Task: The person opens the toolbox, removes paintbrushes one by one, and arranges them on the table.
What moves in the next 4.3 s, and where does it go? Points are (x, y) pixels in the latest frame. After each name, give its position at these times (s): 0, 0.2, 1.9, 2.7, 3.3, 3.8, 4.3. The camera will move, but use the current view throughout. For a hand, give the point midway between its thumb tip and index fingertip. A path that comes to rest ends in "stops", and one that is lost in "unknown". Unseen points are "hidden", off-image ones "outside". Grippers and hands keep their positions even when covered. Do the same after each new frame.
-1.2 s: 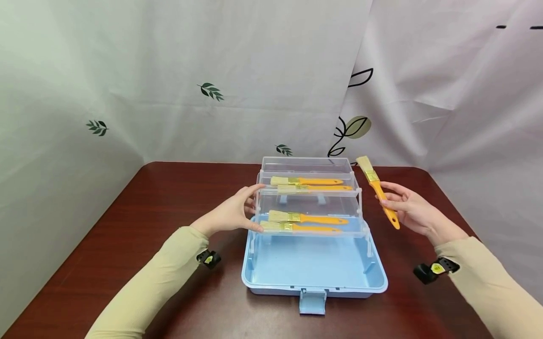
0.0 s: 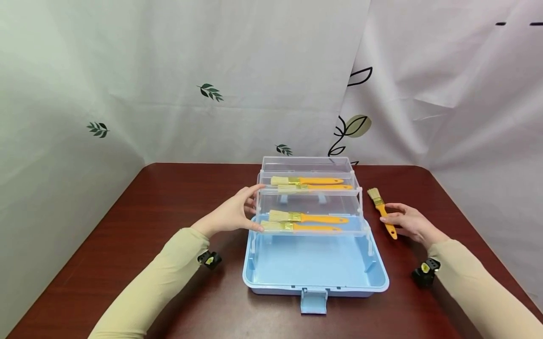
right hand: (383, 214) (382, 214) (385, 218) (381, 207) (371, 190) (355, 172) (330, 167)

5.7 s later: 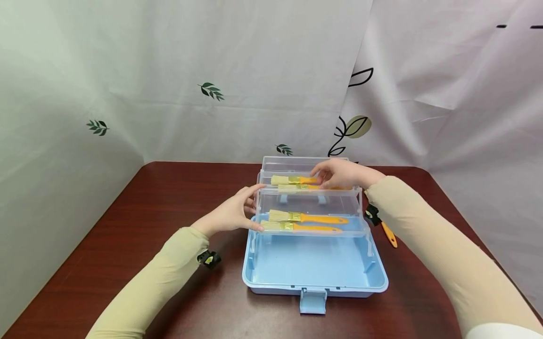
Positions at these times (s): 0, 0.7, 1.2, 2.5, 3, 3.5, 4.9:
orange-handled paintbrush: (315, 187) (315, 187) (315, 187) (317, 187) (317, 181) (319, 159) (335, 186)
right hand: (313, 184) (314, 185) (313, 187) (314, 186) (312, 180) (315, 158) (329, 182)

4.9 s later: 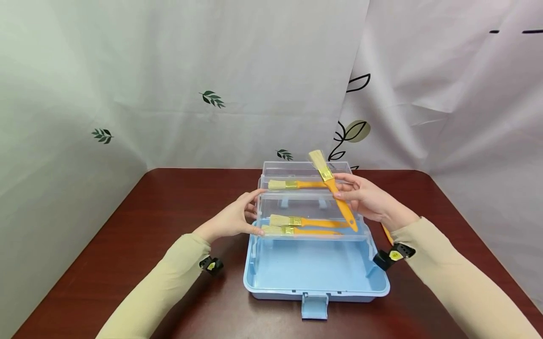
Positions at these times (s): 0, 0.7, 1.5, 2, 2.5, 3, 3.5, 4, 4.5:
orange-handled paintbrush: (334, 189) (362, 200) (375, 211) (392, 216) (399, 218) (406, 219) (402, 217) (397, 217) (395, 218)
right hand: (328, 185) (356, 196) (372, 208) (391, 211) unknown

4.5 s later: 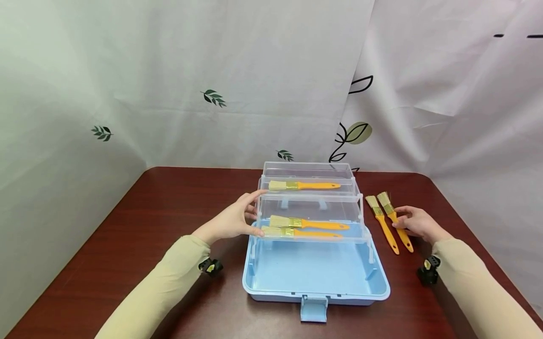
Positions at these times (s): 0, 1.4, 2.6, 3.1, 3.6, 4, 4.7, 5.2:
right hand: (396, 220) (397, 221) (392, 211) (383, 203) (358, 190) (339, 185) (315, 186) (307, 188)

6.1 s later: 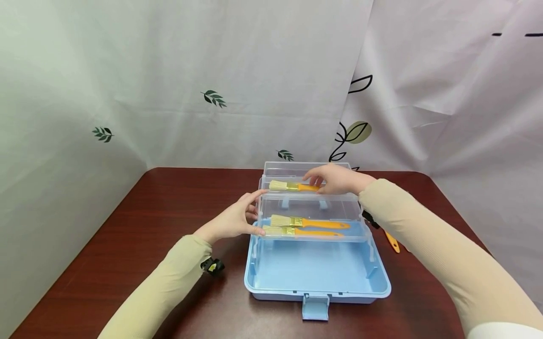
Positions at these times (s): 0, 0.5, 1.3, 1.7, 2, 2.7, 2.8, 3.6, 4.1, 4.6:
orange-handled paintbrush: (305, 187) (305, 189) (306, 189) (307, 189) (307, 189) (303, 184) (301, 181) (300, 161) (302, 170) (313, 175)
right hand: (307, 188) (306, 189) (307, 191) (309, 191) (309, 191) (304, 188) (303, 185) (297, 165) (299, 173) (308, 179)

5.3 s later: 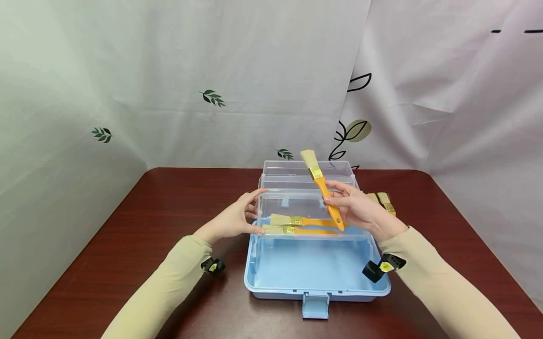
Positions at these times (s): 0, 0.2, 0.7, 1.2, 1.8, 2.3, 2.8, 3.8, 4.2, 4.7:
orange-handled paintbrush: (324, 189) (329, 194) (348, 200) (378, 197) (407, 202) hidden hidden (408, 215) stops
right hand: (319, 192) (325, 197) (345, 202) (378, 201) (408, 204) unknown

